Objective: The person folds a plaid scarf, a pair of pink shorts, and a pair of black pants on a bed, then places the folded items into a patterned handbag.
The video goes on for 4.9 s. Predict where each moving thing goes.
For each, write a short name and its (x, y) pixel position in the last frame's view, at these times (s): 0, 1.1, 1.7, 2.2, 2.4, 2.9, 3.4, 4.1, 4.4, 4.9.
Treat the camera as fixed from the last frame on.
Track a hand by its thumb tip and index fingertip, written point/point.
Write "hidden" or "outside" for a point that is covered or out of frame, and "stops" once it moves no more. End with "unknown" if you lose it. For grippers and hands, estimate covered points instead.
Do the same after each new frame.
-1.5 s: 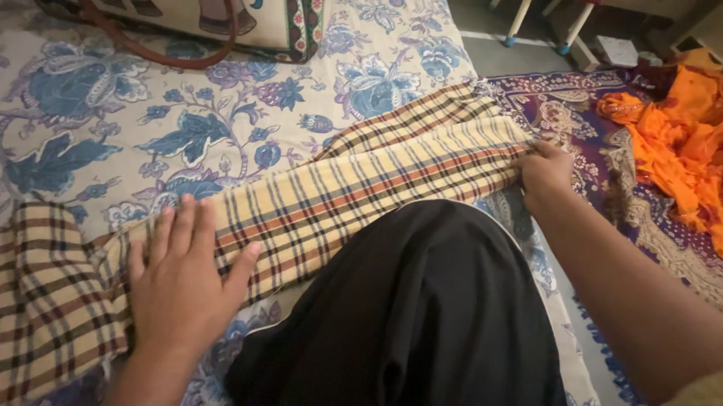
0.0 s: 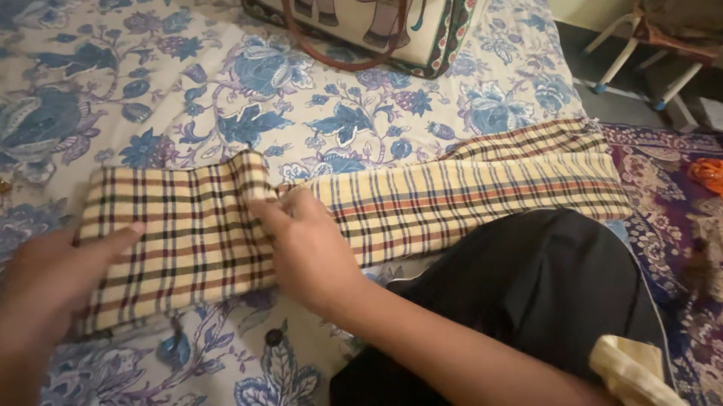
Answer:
yellow plaid scarf: (328, 214) (350, 209) (347, 217) (355, 211) (352, 210) (347, 214) (350, 212) (237, 185) (240, 197) (331, 225)
left hand: (134, 233)/(126, 241) (206, 149)/(245, 153) (264, 265)/(210, 198) (222, 243)/(204, 240) (187, 210)/(186, 181) (187, 189)/(184, 188) (205, 194)/(198, 217) (161, 159)/(128, 74) (200, 157)/(187, 113) (279, 228)/(257, 187)
right hand: (283, 236)/(249, 192) (343, 163)/(279, 191) (351, 210)/(371, 192) (247, 301)/(253, 269) (230, 291)/(200, 269) (222, 330)/(224, 321) (249, 252)/(266, 214) (215, 172)/(235, 163) (263, 181)/(237, 203) (363, 201)/(367, 192)

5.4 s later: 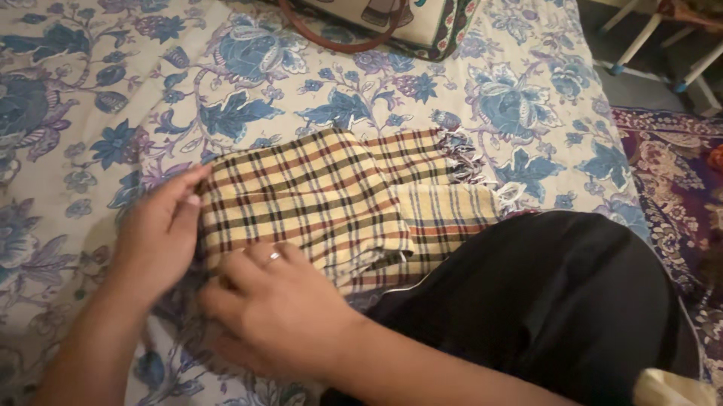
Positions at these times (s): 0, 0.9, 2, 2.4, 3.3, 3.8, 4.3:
yellow plaid scarf: (322, 209) (322, 209) (207, 196) (364, 208) (291, 211) (287, 216) (295, 187)
left hand: (196, 195)/(207, 166) (185, 167)/(181, 202) (186, 156)/(195, 143) (276, 193)/(266, 185) (226, 202)/(188, 168) (217, 204)/(219, 177) (169, 157)/(229, 175)
right hand: (220, 342)/(216, 301) (248, 270)/(256, 250) (270, 233)/(285, 207) (423, 135)/(397, 162) (359, 199)/(362, 205) (350, 224)/(394, 160) (284, 237)/(267, 163)

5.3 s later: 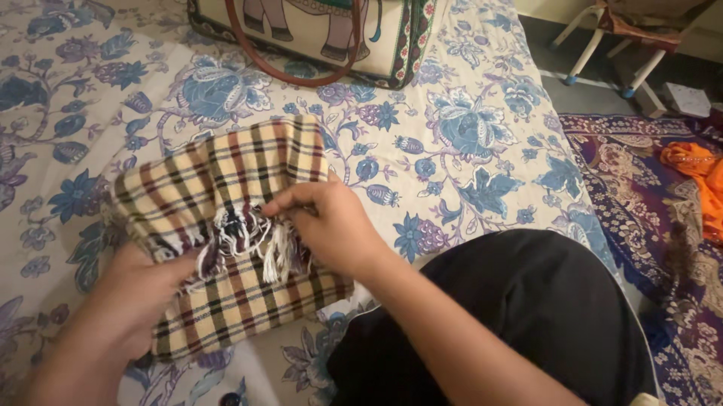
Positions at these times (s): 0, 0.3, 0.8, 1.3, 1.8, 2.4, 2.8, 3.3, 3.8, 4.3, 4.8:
yellow plaid scarf: (232, 231) (248, 121) (380, 47) (423, 26) outside outside (282, 75) (265, 80) (241, 84) (229, 72) (235, 106)
elephant-print handbag: (311, 39) (311, 39) (311, 39) outside outside (279, 157) (270, 150) (270, 166) (281, 145) stops
left hand: (208, 251)/(215, 239) (266, 196)/(243, 186) (385, 99)/(381, 96) outside (344, 49)/(348, 48) (192, 291)/(216, 287) (180, 378)/(207, 246) (252, 100)/(198, 126) (203, 68)/(179, 99) (208, 78)/(143, 55) (273, 148)/(212, 74)
right hand: (288, 212)/(266, 207) (226, 170)/(256, 174) (374, 68)/(366, 69) outside/(440, 7) outside outside (255, 1)/(271, 16) (288, 20)/(321, 66) (279, 76)/(278, 86) (266, 62)/(280, 77) (244, 105)/(239, 54)

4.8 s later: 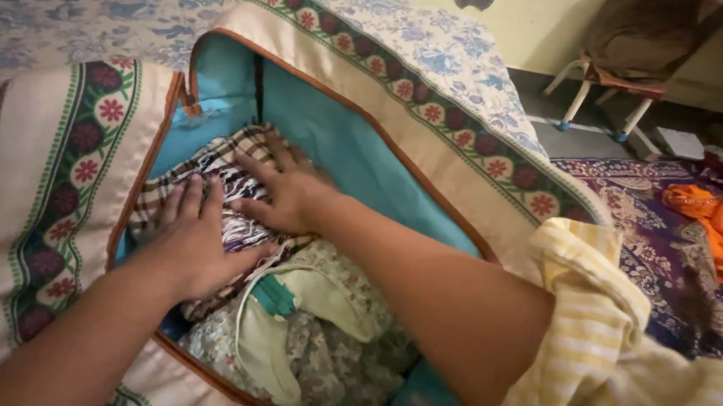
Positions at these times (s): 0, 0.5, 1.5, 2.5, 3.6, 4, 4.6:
yellow plaid scarf: (232, 209) (232, 216) (233, 203) (290, 217) hidden hidden hidden
elephant-print handbag: (282, 237) (282, 237) (282, 237) (303, 275) (299, 96) (303, 52) (316, 53)
left hand: (270, 248)/(210, 175) (272, 258)/(213, 180) (282, 259)/(211, 182) (130, 257)/(189, 249) (273, 30)/(281, 32) (233, 88)/(249, 44) outside
right hand: (240, 207)/(237, 154) (236, 217)/(238, 162) (233, 218)/(248, 156) (375, 186)/(350, 160) (331, 48)/(339, 56) (264, 50)/(275, 41) outside

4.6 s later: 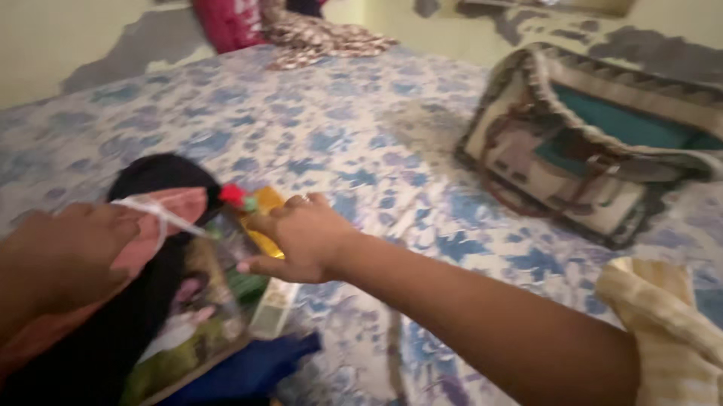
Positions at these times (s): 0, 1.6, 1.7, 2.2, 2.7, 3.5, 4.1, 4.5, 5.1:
pink drawstring pants: (130, 254) (438, 219) (451, 244) (483, 265) (556, 229) (554, 322) (575, 316) (570, 272) (583, 171)
left hand: (129, 274)/(125, 236) (438, 255)/(450, 208) (442, 285)/(456, 226) (353, 256)/(350, 235) (474, 152)/(487, 137) (589, 289)/(617, 265) (622, 272)/(621, 275) (566, 229)/(546, 215) (571, 20)/(504, 17)
right hand: (244, 272)/(254, 226) (501, 174)/(486, 165) (507, 201)/(497, 189) (577, 279)/(583, 275) (640, 282)/(643, 279) (651, 282)/(627, 265) (687, 268)/(660, 251) outside/(711, 223) outside

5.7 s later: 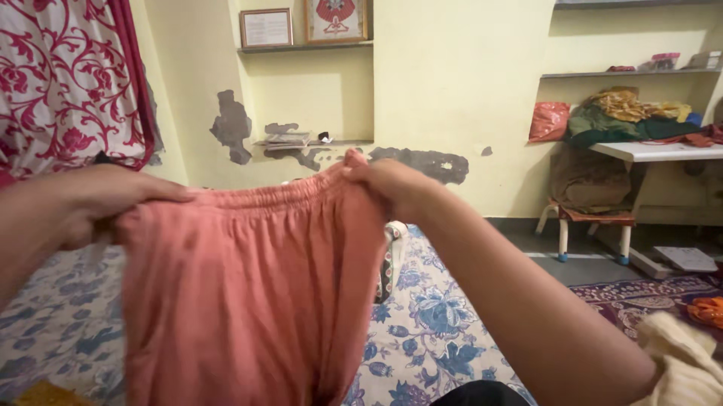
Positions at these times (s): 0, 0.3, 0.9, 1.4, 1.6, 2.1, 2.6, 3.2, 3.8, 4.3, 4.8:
pink drawstring pants: (249, 299) (280, 285) (257, 260) (229, 254) (219, 257) (221, 243) (206, 223) (282, 173) (387, 166) (340, 393) (301, 402)
left hand: (194, 172)/(195, 193) (242, 144)/(249, 158) (229, 106)/(230, 75) (225, 100)/(222, 68) (247, 94)/(229, 67) (257, 96)/(241, 74) (212, 49)/(199, 32) outside (200, 136)/(184, 135) (120, 400)/outside outside
right hand: (342, 164)/(342, 177) (266, 153)/(277, 181) (258, 125)/(247, 125) (271, 154)/(268, 124) (270, 173)/(256, 174) (230, 218)/(256, 215) (223, 181)/(234, 208) (335, 172)/(334, 128) (558, 112)/(556, 115) (480, 265)/(487, 262) outside/(303, 397)

